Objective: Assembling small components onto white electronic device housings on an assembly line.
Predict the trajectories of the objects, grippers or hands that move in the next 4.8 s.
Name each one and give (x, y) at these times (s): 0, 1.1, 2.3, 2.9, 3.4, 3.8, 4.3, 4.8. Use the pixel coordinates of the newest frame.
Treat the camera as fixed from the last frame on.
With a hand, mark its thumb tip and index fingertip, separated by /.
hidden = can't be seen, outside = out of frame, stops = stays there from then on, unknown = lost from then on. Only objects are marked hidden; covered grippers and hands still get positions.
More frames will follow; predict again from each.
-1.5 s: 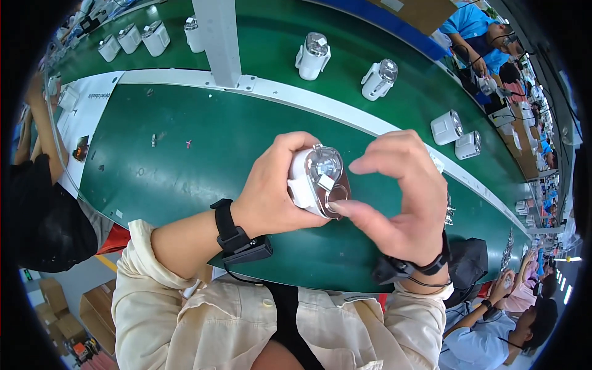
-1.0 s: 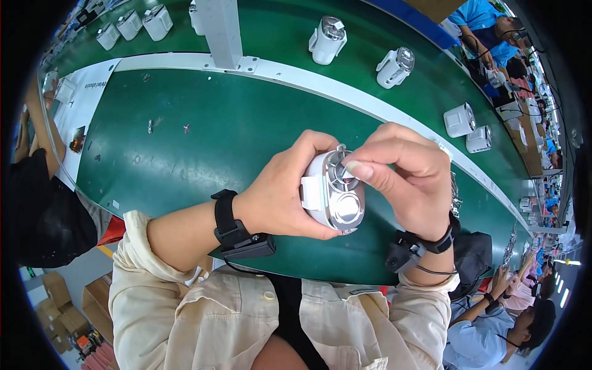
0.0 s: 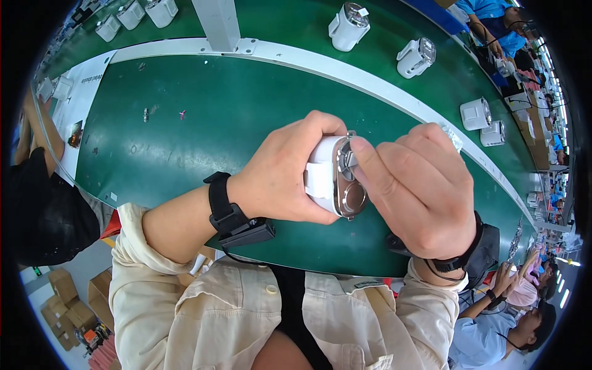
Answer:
white device with chrome top: (336, 176) (330, 173) (284, 65) (344, 16) stops
white device with chrome top: (349, 26) (349, 26) (349, 26) (349, 26) (330, 200) (337, 178) (331, 148) (318, 132)
left hand: (341, 206)/(344, 135) (333, 206)/(340, 128) (323, 113)/(254, 46) (322, 118)/(267, 52) (328, 203)/(351, 114) (323, 229)/(348, 134) (344, 186)/(317, 100) (340, 167)/(296, 92)
right hand: (375, 177)/(365, 148) (341, 158)/(305, 113) (299, 87)/(278, 25) (383, 34)/(410, 6) (361, 220)/(326, 107) (377, 179)/(372, 154) (350, 132)/(354, 129) (338, 118)/(336, 111)

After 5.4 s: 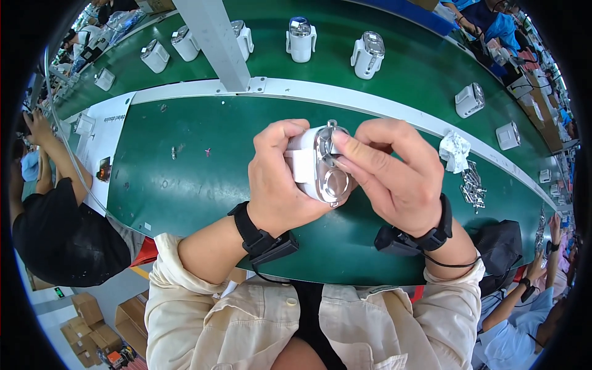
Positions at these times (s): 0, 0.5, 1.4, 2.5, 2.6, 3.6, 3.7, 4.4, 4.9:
white device with chrome top: (319, 164) (323, 163) (326, 140) (422, 109) (434, 96) (450, 89) stops
white device with chrome top: (300, 39) (300, 39) (300, 39) (300, 39) (300, 39) (300, 39) (332, 39) (302, 186) (309, 180)
left hand: (353, 180)/(298, 126) (348, 175)/(299, 123) (354, 171)/(306, 108) (340, 186)/(300, 119) (338, 185)/(299, 118) (338, 177)/(304, 120) (336, 173)/(301, 114) (336, 215)/(315, 119) (332, 188)/(302, 132)
right hand: (348, 159)/(343, 134) (362, 158)/(357, 137) (352, 122)/(335, 91) (426, 80)/(392, 68) (444, 70)/(414, 56) (355, 40)/(367, 17) (354, 53)/(368, 25) (345, 192)/(344, 168) (342, 175)/(341, 167)

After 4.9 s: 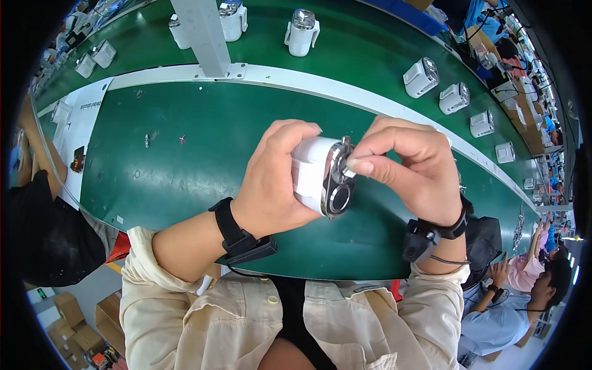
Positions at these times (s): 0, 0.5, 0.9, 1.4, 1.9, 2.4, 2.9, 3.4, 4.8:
white device with chrome top: (323, 176) (315, 168) (319, 164) (322, 169) (326, 164) (327, 164) (328, 162) (329, 165) (400, 70)
left hand: (333, 184)/(313, 126) (328, 184)/(298, 122) (332, 191)/(304, 122) (335, 186)/(304, 127) (336, 184)/(301, 127) (327, 193)/(307, 113) (329, 196)/(309, 115) (332, 198)/(308, 115) (333, 183)/(300, 102)
right hand: (356, 172)/(355, 164) (342, 152)/(342, 138) (345, 145)/(314, 114) (338, 161)/(313, 136) (333, 159)/(311, 130) (328, 143)/(303, 132) (322, 159)/(296, 137) (325, 168)/(298, 147) (409, 47)/(411, 44)

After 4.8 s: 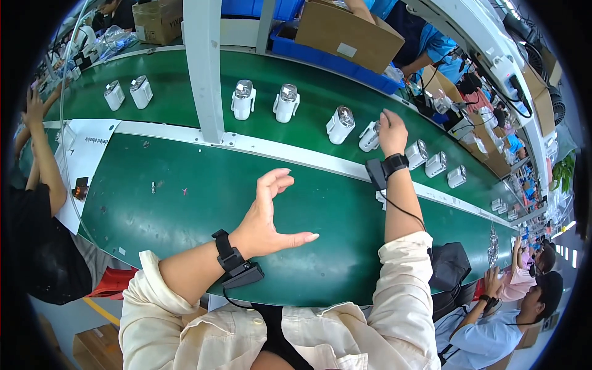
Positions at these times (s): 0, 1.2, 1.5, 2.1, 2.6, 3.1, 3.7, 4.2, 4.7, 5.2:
white device with chrome top: (372, 136) (389, 157) stops
white device with chrome top: (340, 125) (301, 230) (297, 223) (294, 221) (300, 223) (301, 208) (306, 225) (294, 231) (300, 227) (309, 220)
left hand: (310, 240)/(284, 172) (314, 241)/(293, 187) (311, 227)/(284, 183) (313, 225)/(282, 175) (304, 239)/(281, 176) (303, 234)/(280, 172) (311, 230)/(286, 182) (307, 238)/(284, 184) (307, 244)/(284, 183) (303, 246)/(285, 181)
right hand: (380, 113)/(383, 109) (316, 219)/(316, 208) (317, 210)/(315, 198) (319, 205)/(313, 185) (312, 215)/(306, 188) (308, 207)/(300, 179) (308, 195)/(284, 178) (302, 200)/(272, 181) (306, 195)/(273, 185) (306, 195)/(281, 187)

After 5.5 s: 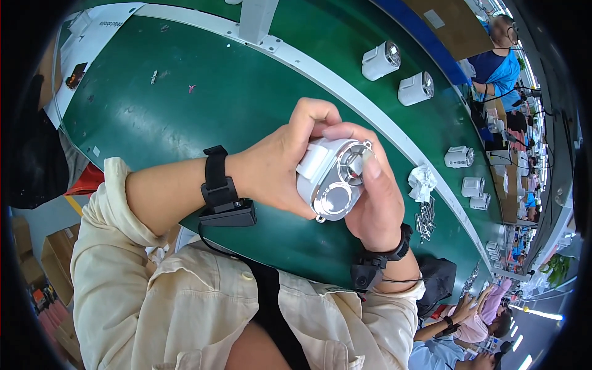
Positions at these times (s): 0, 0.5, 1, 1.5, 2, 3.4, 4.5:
white device with chrome top: (332, 179) (327, 187) (321, 185) (320, 187) (317, 164) (360, 61) (389, 77)
white device with chrome top: (415, 88) (415, 88) (415, 88) (415, 88) (415, 88) (415, 88) (434, 138)
left hand: (325, 212)/(338, 120) (329, 211)/(340, 132) (328, 211)/(339, 133) (327, 216)/(345, 125) (321, 200)/(332, 109) (320, 149)/(295, 76) (322, 175)/(317, 101)
right hand: (362, 156)/(333, 127) (339, 197)/(318, 153) (346, 176)/(322, 153) (399, 165)/(319, 122) (378, 130)/(328, 98) (341, 67)/(359, 39) (436, 148)/(455, 108)

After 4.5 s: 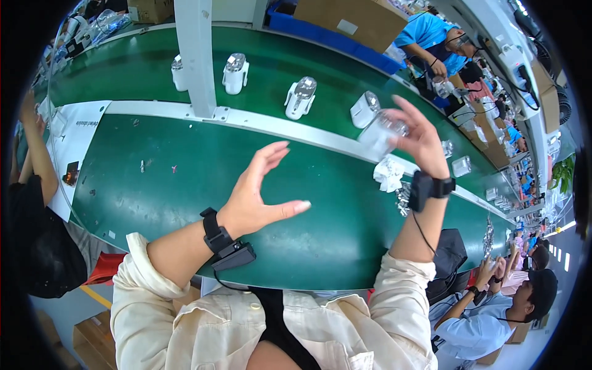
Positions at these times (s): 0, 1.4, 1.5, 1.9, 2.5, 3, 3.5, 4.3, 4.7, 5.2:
white device with chrome top: (381, 134) (299, 214) (294, 205) (285, 196) (290, 197) (290, 194) (286, 206) (278, 209) (390, 108) (384, 118)
white device with chrome top: (365, 108) (365, 108) (365, 108) (365, 108) (365, 108) (365, 108) (365, 108) (365, 108) (378, 113) (388, 117)
left hand: (302, 201)/(278, 146) (309, 239)/(297, 174) (305, 234)/(290, 169) (305, 217)/(276, 163) (307, 219)/(283, 162) (305, 218)/(281, 160) (304, 226)/(275, 167) (300, 224)/(274, 180) (291, 211)/(263, 148) (289, 206)/(265, 149)
right hand: (391, 141)/(394, 100) (315, 203)/(316, 196) (310, 188)/(312, 180) (301, 189)/(299, 176) (314, 189)/(310, 170) (314, 192)/(305, 176) (301, 189)/(283, 157) (283, 198)/(262, 166) (408, 96)/(396, 89) (404, 106)/(418, 99)

